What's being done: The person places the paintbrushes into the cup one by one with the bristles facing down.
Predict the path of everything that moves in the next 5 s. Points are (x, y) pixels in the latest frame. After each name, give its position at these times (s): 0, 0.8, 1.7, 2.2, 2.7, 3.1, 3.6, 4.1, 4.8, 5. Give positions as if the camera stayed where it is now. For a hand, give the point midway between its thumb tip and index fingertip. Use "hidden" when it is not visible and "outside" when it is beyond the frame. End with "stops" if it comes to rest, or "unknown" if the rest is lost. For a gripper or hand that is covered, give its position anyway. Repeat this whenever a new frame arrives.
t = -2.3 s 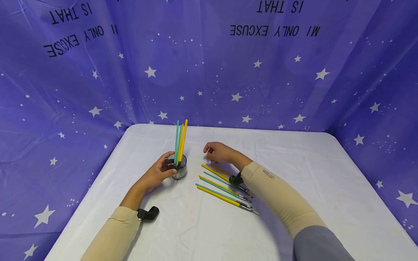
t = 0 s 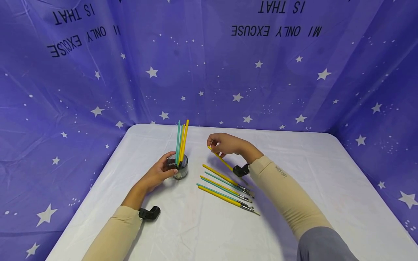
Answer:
thin yellow paintbrush: (227, 165) (211, 156) (194, 138) (188, 147) stops
right hand: (210, 150) (204, 130) (202, 115) (191, 127) (189, 128) (195, 134) (201, 148) (203, 159) (206, 168) (205, 169)

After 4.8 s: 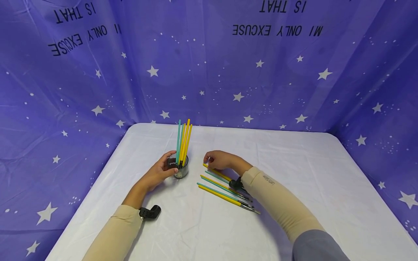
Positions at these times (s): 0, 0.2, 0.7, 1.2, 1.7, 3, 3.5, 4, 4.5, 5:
thick yellow paintbrush: (226, 179) (226, 179) (225, 180) (225, 180) (225, 180) (223, 170) (220, 163) (210, 154) (199, 137) (192, 139)
right hand: (206, 167) (206, 168) (207, 168) (205, 171) (205, 171) (206, 157) (206, 142) (205, 126) (206, 110) (199, 115)

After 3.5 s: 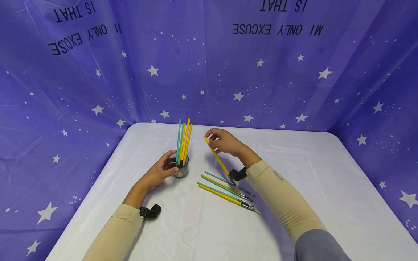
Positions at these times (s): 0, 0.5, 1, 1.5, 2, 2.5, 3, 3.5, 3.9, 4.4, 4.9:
thick yellow paintbrush: (221, 162) (210, 153) (199, 136) (193, 138) (189, 145) stops
right hand: (207, 142) (205, 125) (206, 109) (199, 115) (193, 123) (193, 132) (197, 150) (202, 164) (206, 170) (207, 176) (208, 176)

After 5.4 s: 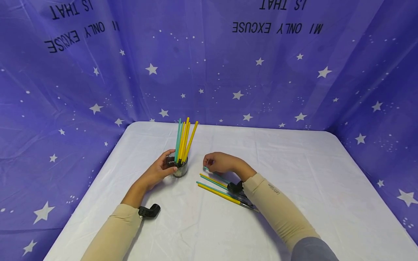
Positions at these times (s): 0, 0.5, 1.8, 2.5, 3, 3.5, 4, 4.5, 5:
teal paintbrush: (225, 181) (222, 175) (200, 141) (190, 149) stops
right hand: (207, 170) (205, 156) (214, 121) (195, 133) (194, 141) (195, 157) (201, 172) (202, 177) (203, 177)

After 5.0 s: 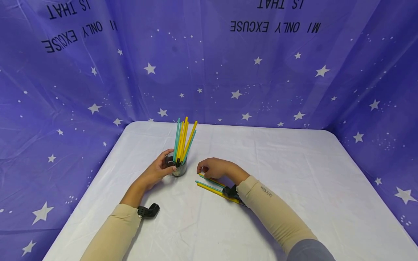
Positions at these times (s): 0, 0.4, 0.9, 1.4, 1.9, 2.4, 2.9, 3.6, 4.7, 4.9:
slender yellow paintbrush: (220, 184) (220, 185) (221, 185) (222, 183) (223, 179) (223, 171) (210, 156) (196, 139) (187, 149) (188, 148)
right hand: (201, 177) (202, 176) (203, 175) (204, 174) (206, 165) (211, 147) (211, 130) (209, 118) (193, 132) (195, 133)

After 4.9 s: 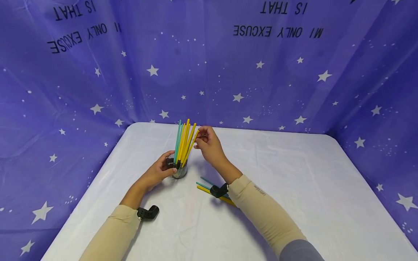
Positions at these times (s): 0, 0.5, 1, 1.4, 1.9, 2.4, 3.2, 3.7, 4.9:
thin teal paintbrush: (208, 182) (208, 182) (208, 182) (220, 190) (220, 190) (221, 190) (224, 183) (221, 183) (201, 148)
right hand: (196, 135) (199, 150) (202, 173) (203, 180) (203, 182) (204, 180) (206, 167) (203, 159) (213, 126)

